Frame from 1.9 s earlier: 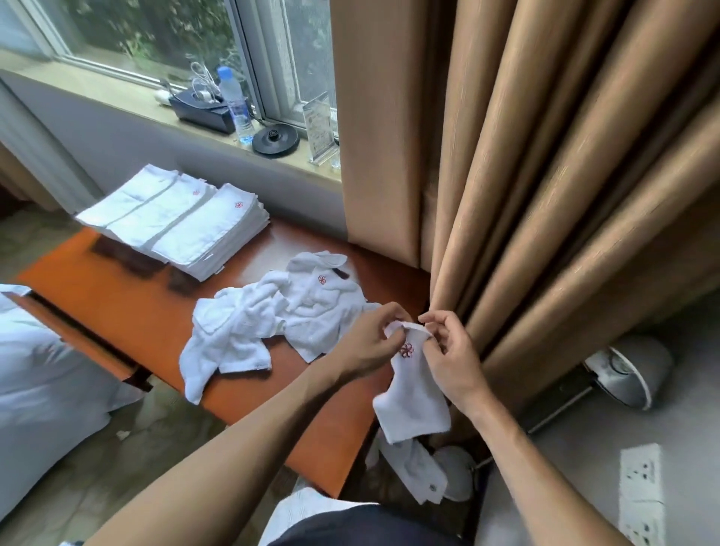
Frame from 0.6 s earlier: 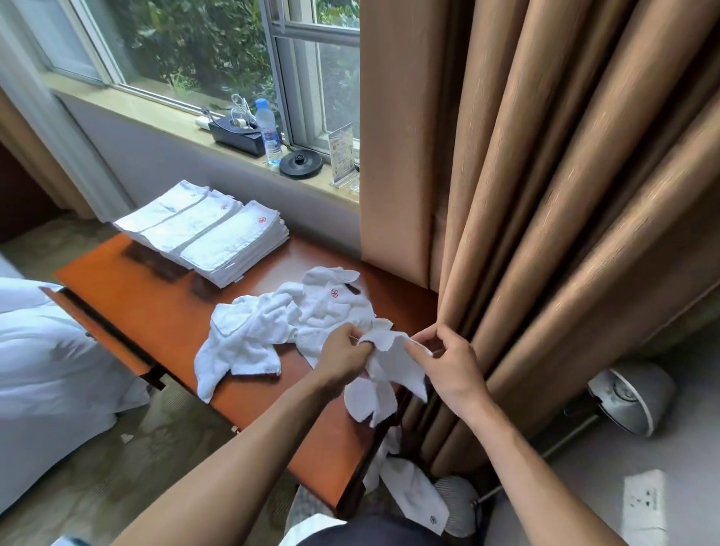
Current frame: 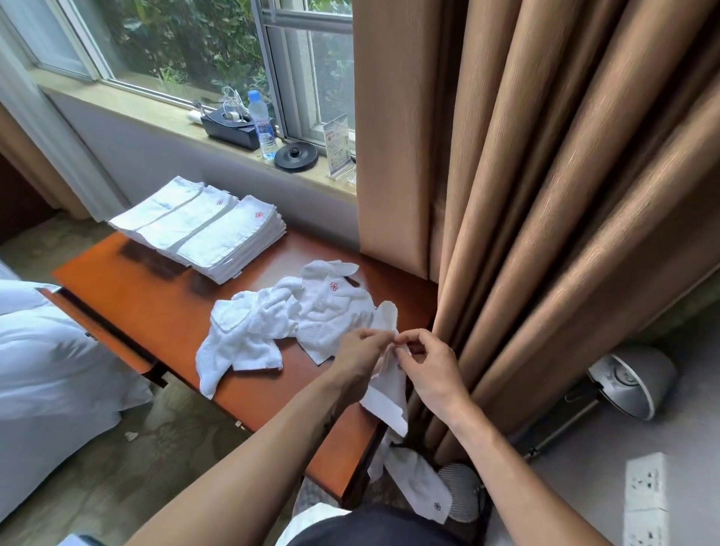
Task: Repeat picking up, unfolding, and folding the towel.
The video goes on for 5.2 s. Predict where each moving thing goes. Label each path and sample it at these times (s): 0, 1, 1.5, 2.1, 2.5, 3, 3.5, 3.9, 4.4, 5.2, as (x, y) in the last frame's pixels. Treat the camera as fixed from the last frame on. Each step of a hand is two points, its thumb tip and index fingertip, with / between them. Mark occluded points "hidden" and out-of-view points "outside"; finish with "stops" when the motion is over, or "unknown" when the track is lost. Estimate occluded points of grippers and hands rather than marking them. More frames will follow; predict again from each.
white towel with red flower logo: (388, 377) (391, 378) (391, 381) (392, 378) (388, 382) (389, 357) (390, 348) (421, 356) (439, 340) (378, 341)
left hand: (395, 338)/(396, 342) (395, 344)/(382, 333) (387, 350)/(379, 335) (384, 338)/(380, 322) (387, 330)/(379, 326) (390, 312)/(393, 309) (381, 294)/(376, 286) (401, 325)/(391, 321) (415, 340)/(405, 342) (362, 322)/(368, 327)
right hand: (396, 347)/(395, 342) (396, 341)/(406, 345) (395, 348)/(404, 347) (390, 343)/(395, 335) (390, 338)/(401, 332) (410, 315)/(409, 312) (393, 301)/(401, 302) (406, 297)/(410, 303) (432, 285)/(438, 296) (367, 283)/(370, 286)

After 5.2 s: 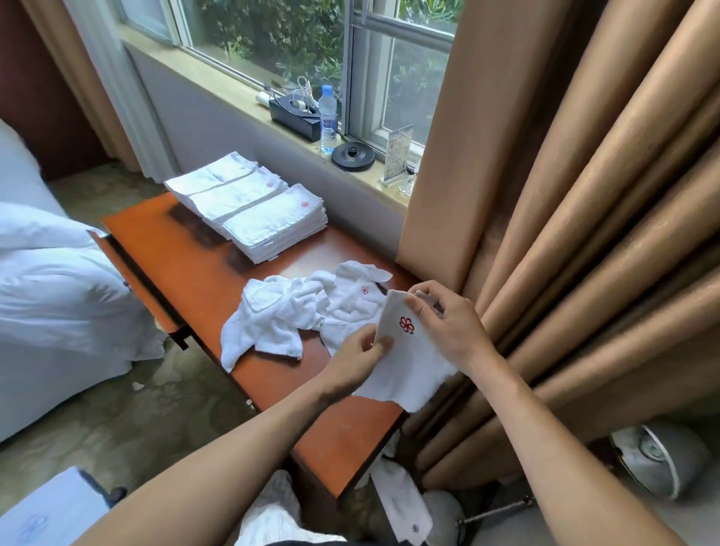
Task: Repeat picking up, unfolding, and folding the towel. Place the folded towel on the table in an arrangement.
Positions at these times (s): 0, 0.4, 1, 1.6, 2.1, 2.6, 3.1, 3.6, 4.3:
white towel with red flower logo: (405, 355) (341, 346) (172, 288) (156, 255) (158, 214) (160, 191) (182, 169) (203, 181) (223, 208)
left hand: (392, 332)/(395, 337) (305, 296)/(315, 299) (99, 231)/(112, 237) (93, 185)/(103, 190) (104, 151)/(114, 155) (101, 126)/(111, 130) (133, 102)/(136, 108) (178, 112)/(179, 117) (207, 154)/(214, 154)
right hand: (406, 296)/(408, 300) (317, 289)/(321, 284) (129, 246)/(141, 249) (126, 199)/(139, 201) (140, 165)/(137, 170) (133, 143)/(123, 147) (157, 116)/(158, 128) (197, 130)/(194, 135) (223, 165)/(234, 162)

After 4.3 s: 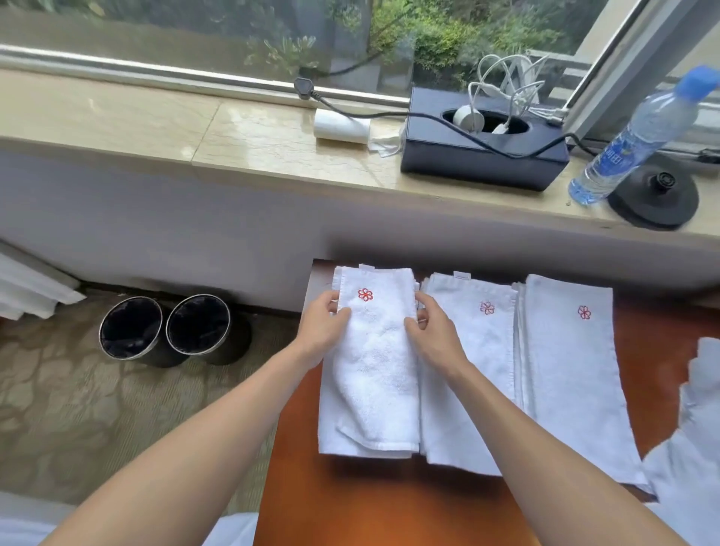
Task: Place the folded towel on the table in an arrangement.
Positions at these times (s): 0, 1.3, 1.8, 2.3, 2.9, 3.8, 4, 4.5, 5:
white towel with red flower logo: (378, 355) (367, 351) (372, 342) (351, 345) stops
left hand: (346, 308)/(351, 295) (318, 411)/(324, 400) (330, 460)/(335, 427) outside/(450, 506) outside outside outside outside outside
right hand: (410, 317)/(409, 292) (388, 432)/(400, 382) (409, 456)/(405, 426) outside/(531, 537) outside outside outside outside outside

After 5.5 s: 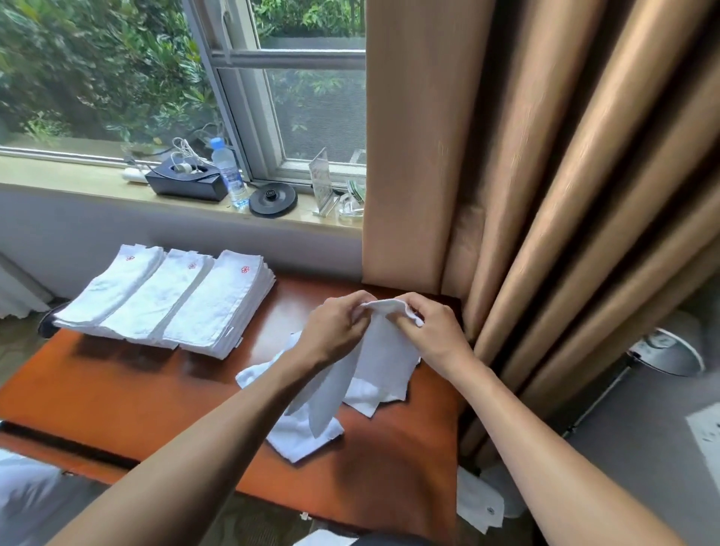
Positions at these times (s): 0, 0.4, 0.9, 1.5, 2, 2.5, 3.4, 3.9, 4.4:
white towel with red flower logo: (366, 355) (376, 351) (366, 364) (373, 370) (386, 381) (390, 387) (376, 382) (405, 381) (384, 378)
left hand: (369, 310)/(375, 305) (335, 317)/(328, 327) (354, 328)/(354, 312) (374, 337)/(371, 330) (385, 341)/(376, 343) (393, 340)/(372, 338) (399, 333)/(394, 327) (392, 355)/(383, 365) (406, 344)/(402, 344)
right hand: (393, 313)/(387, 307) (405, 304)/(391, 307) (372, 334)/(368, 318) (393, 340)/(385, 324) (405, 337)/(390, 329) (399, 338)/(395, 326) (408, 337)/(404, 338) (440, 348)/(438, 341) (420, 344)/(414, 340)

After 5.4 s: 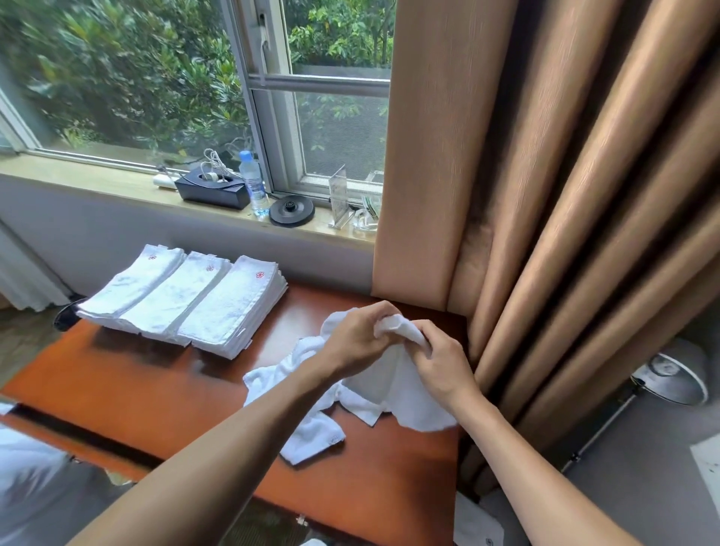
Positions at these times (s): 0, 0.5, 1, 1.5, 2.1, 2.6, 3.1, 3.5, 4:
white towel with red flower logo: (403, 377) (419, 386) (406, 346) (393, 377) (323, 357) (204, 336) (120, 302) (72, 291) (54, 261)
left hand: (401, 333)/(399, 327) (381, 337)/(384, 333) (378, 327)/(376, 318) (368, 314)/(368, 313) (289, 308)/(279, 301) (215, 299)/(227, 293) (127, 265)/(136, 265) (84, 249)/(88, 244) (58, 229)/(67, 226)
right hand: (408, 341)/(401, 334) (424, 331)/(414, 312) (433, 317)/(438, 319) (425, 318)/(422, 318) (337, 314)/(335, 307) (235, 290)/(220, 282) (168, 282)/(168, 282) (135, 269)/(130, 272) (93, 244)/(98, 242)

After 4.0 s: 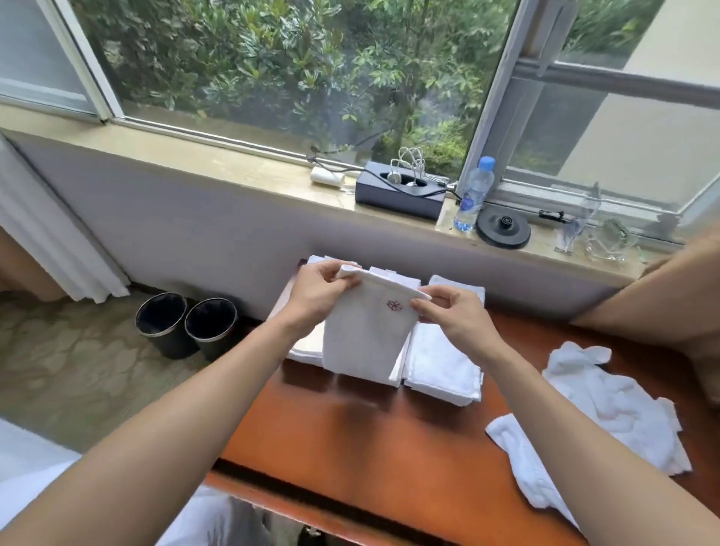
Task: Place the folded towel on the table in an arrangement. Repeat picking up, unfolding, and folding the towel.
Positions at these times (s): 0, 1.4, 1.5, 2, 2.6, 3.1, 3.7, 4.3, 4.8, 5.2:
white towel with red flower logo: (369, 326) (383, 322) (383, 325) (385, 324) (383, 325) (378, 322) (371, 320) stops
white towel with red flower logo: (529, 462) (529, 462) (529, 462) (529, 462) (529, 462) (529, 462) (529, 462) (529, 462) (529, 462) (545, 462)
left hand: (356, 279)/(358, 273) (384, 253)/(385, 255) (383, 259)/(386, 260) (368, 301)/(368, 285) (353, 340)/(360, 319) (346, 349)/(352, 339) (414, 426)/(424, 409) (575, 531)/(573, 503) (545, 505)/(547, 492) (567, 488)/(577, 486)
right hand: (413, 305)/(412, 300) (425, 268)/(426, 263) (425, 270)/(429, 266) (405, 309)/(426, 293) (399, 359)/(393, 345) (388, 369)/(391, 355) (470, 454)/(467, 429) outside/(610, 514) (615, 533)/(595, 505) (632, 507)/(610, 482)

